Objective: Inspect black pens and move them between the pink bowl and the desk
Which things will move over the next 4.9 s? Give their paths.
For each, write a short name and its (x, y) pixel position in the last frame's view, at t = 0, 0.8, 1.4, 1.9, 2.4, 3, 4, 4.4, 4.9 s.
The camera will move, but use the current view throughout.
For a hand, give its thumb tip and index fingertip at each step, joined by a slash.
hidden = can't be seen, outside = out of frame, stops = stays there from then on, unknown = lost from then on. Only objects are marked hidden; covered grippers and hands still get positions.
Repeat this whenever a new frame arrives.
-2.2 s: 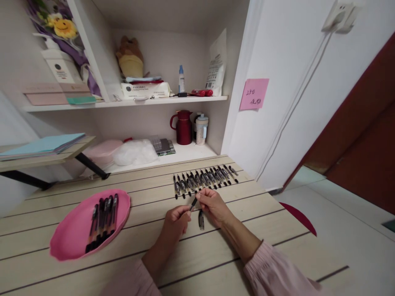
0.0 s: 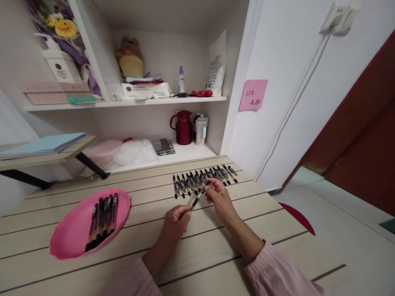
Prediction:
black pen: (194, 204) (190, 207) (145, 183) (92, 220) (95, 215) (94, 218) stops
clear and black pen cap: (206, 187) (194, 196) (148, 175) hidden hidden hidden hidden hidden hidden
black pen: (230, 173) (230, 173) (230, 173) (230, 173) (230, 173) (229, 170) (197, 202) (193, 198) (196, 197)
left hand: (191, 214)/(194, 209) (192, 213)/(192, 217) (143, 196)/(144, 193) (96, 218)/(95, 222) (103, 213)/(94, 220) (151, 200)/(153, 196) (192, 193)/(193, 193) (196, 199)/(198, 204) (198, 201)/(201, 207)
right hand: (204, 186)/(205, 182) (193, 197)/(195, 202) (188, 203)/(188, 209) (186, 205)/(188, 211) (186, 206)/(188, 211) (228, 179)/(229, 180) (203, 206)/(206, 210) (239, 173)/(239, 172) (239, 178)/(238, 178)

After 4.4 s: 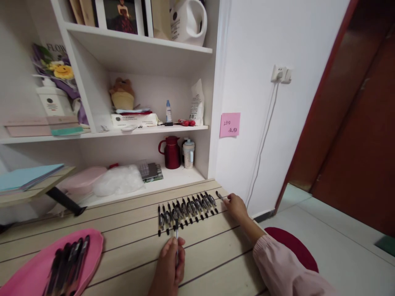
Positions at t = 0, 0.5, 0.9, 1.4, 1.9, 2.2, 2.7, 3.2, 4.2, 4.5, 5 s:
black pen: (177, 236) (181, 234) (187, 235) (189, 235) (188, 229) stops
left hand: (179, 237)/(183, 243) (182, 239)/(186, 246) (188, 243)/(189, 250) (189, 242)/(192, 249) (187, 237)/(191, 241) (189, 237)/(192, 244) (187, 237)/(190, 228) (189, 238)/(189, 229) (188, 240)/(189, 233) stops
right hand: (227, 200)/(227, 199) (227, 207)/(226, 207) (199, 212)/(199, 210) (194, 217)/(194, 217) (194, 214)/(194, 216) (194, 215)/(194, 218) (194, 216)/(192, 216) (193, 220)/(190, 216) (193, 219)/(190, 218) (192, 220)/(192, 221) (192, 221)/(196, 225)

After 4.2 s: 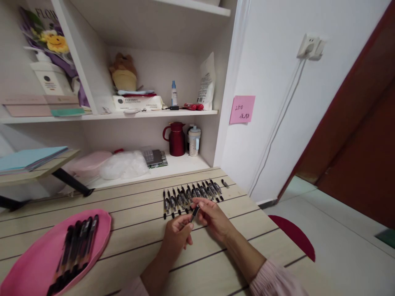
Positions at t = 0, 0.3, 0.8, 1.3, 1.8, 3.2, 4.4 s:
black pen: (194, 216) (193, 217) (193, 217) (192, 217) (190, 216) (191, 217) (133, 194)
clear and black pen cap: (225, 183) (225, 183) (225, 183) (223, 180) (220, 179) (196, 206) (139, 182)
left hand: (193, 225)/(194, 218) (193, 226)/(194, 218) (193, 226)/(196, 218) (192, 226)/(192, 220) (191, 223)/(191, 217) (192, 225)/(191, 225) (134, 204)/(135, 200)
right hand: (199, 205)/(195, 204) (198, 206)/(198, 207) (198, 207)/(202, 211) (221, 180)/(222, 182) (216, 181)/(219, 185) (193, 207)/(194, 206) (217, 193)/(215, 199)

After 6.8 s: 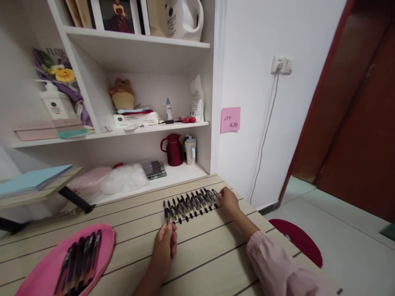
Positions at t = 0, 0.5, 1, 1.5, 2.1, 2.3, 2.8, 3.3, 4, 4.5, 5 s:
black pen: (168, 220) (174, 221) (174, 225) (180, 227) (183, 226) stops
left hand: (172, 224)/(174, 229) (180, 226)/(182, 234) (180, 227)/(182, 234) (185, 232)/(186, 239) (186, 233)/(188, 241) stops
right hand: (217, 195)/(217, 195) (221, 200)/(220, 197) (223, 203)/(222, 201) (199, 199)/(199, 201) (189, 211)/(190, 205) (190, 211)/(192, 203) (189, 214)/(192, 204) (190, 217)/(188, 209) (188, 217)/(193, 222) (190, 217)/(190, 215) (192, 216)/(193, 216)

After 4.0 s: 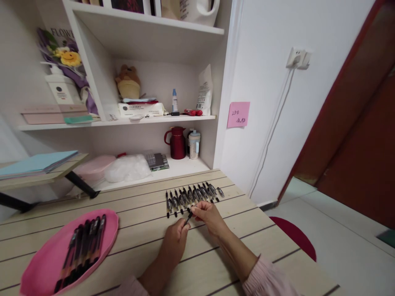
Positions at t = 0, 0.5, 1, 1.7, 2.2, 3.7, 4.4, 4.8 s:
black pen: (188, 219) (187, 217) (187, 217) (187, 217) (187, 217) (185, 218) (82, 234) (65, 257)
clear and black pen cap: (220, 192) (220, 192) (220, 192) (214, 190) (225, 192) (192, 208) hidden hidden
left hand: (189, 226)/(189, 234) (188, 224)/(189, 233) (189, 224)/(190, 233) (188, 223)/(190, 232) (188, 224)/(189, 233) (187, 225)/(191, 228) (90, 233)/(88, 234) (122, 218)/(122, 214)
right hand: (192, 208)/(195, 213) (193, 208)/(193, 207) (195, 207)/(196, 207) (212, 193)/(209, 192) (226, 196)/(224, 193) (189, 209)/(189, 208) (216, 191)/(214, 194) (220, 198)/(222, 201)

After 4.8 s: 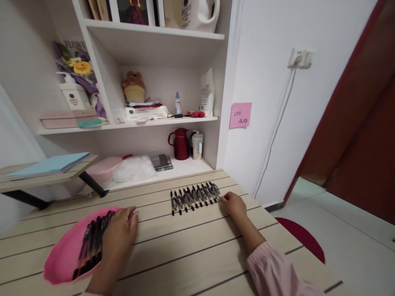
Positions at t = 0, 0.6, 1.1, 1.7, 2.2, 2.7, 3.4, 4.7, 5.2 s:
black pen: (215, 191) (216, 185) (171, 216) (177, 211) (187, 216) stops
left hand: (132, 213)/(132, 209) (176, 221)/(178, 222) (175, 213)/(175, 215) (181, 215)/(183, 221) (190, 222)/(192, 225) (191, 223)/(193, 226) stops
right hand: (224, 196)/(226, 199) (221, 193)/(221, 195) (199, 204)/(199, 205) (222, 193)/(220, 190) (201, 194)/(201, 193) (193, 200)/(196, 197) (192, 205)/(195, 199) (195, 205)/(191, 205) (195, 206)/(192, 206)

